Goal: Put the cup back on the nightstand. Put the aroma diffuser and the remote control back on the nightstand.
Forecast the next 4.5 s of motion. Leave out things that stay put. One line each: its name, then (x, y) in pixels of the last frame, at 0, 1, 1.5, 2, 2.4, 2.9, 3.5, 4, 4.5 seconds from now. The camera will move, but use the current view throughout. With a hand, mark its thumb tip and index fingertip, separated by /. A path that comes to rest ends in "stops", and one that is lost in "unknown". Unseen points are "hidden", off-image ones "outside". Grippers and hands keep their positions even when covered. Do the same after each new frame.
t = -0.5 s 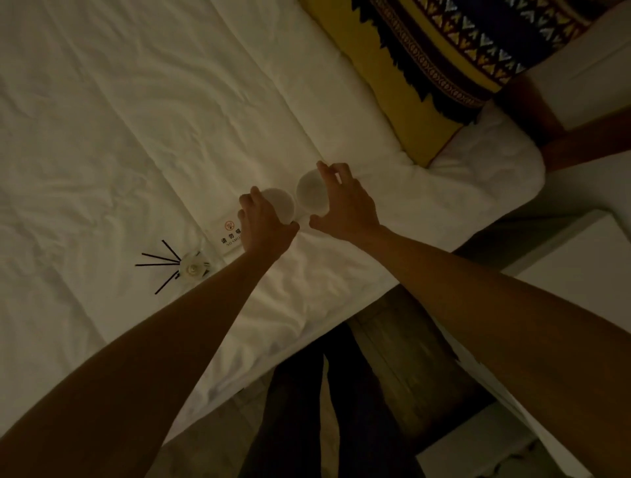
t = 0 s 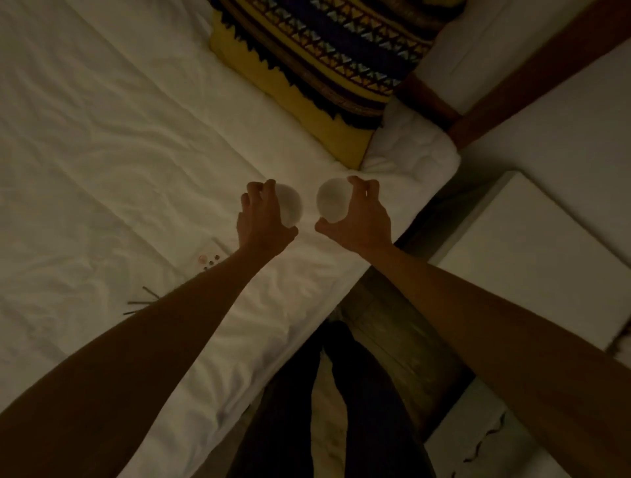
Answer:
white cup: (284, 205) (535, 203) (539, 194) (541, 194) (535, 192) stops
white cup: (336, 200) (567, 227) (565, 214) stops
left hand: (295, 233)/(270, 187) (525, 223)/(543, 181) (532, 214)/(547, 172) (533, 216)/(550, 169) (533, 226)/(544, 161) (363, 227)/(323, 179) (227, 297)/(192, 282) (185, 306)/(158, 313) (176, 307)/(172, 292)
right hand: (313, 224)/(350, 180) (546, 233)/(588, 225) (544, 221)/(586, 213) (545, 221)/(588, 215) (560, 226)/(614, 207) (429, 201)/(449, 161) (253, 268)/(247, 241) (218, 273)/(195, 252) (224, 285)/(220, 246)

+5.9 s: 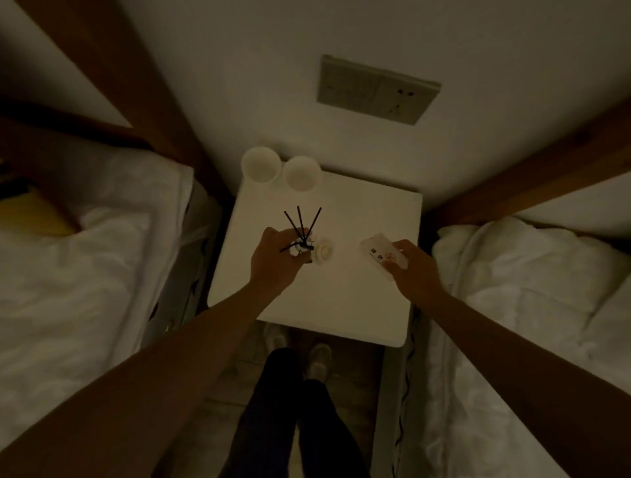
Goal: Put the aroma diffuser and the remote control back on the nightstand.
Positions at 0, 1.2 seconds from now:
reed aroma diffuser with white flower: (308, 248) (360, 195)
small white no-smoking sign: (383, 254) (396, 204)
left hand: (308, 254)/(305, 236) (367, 199)/(360, 188)
right hand: (385, 260)/(390, 249) (402, 206)/(398, 195)

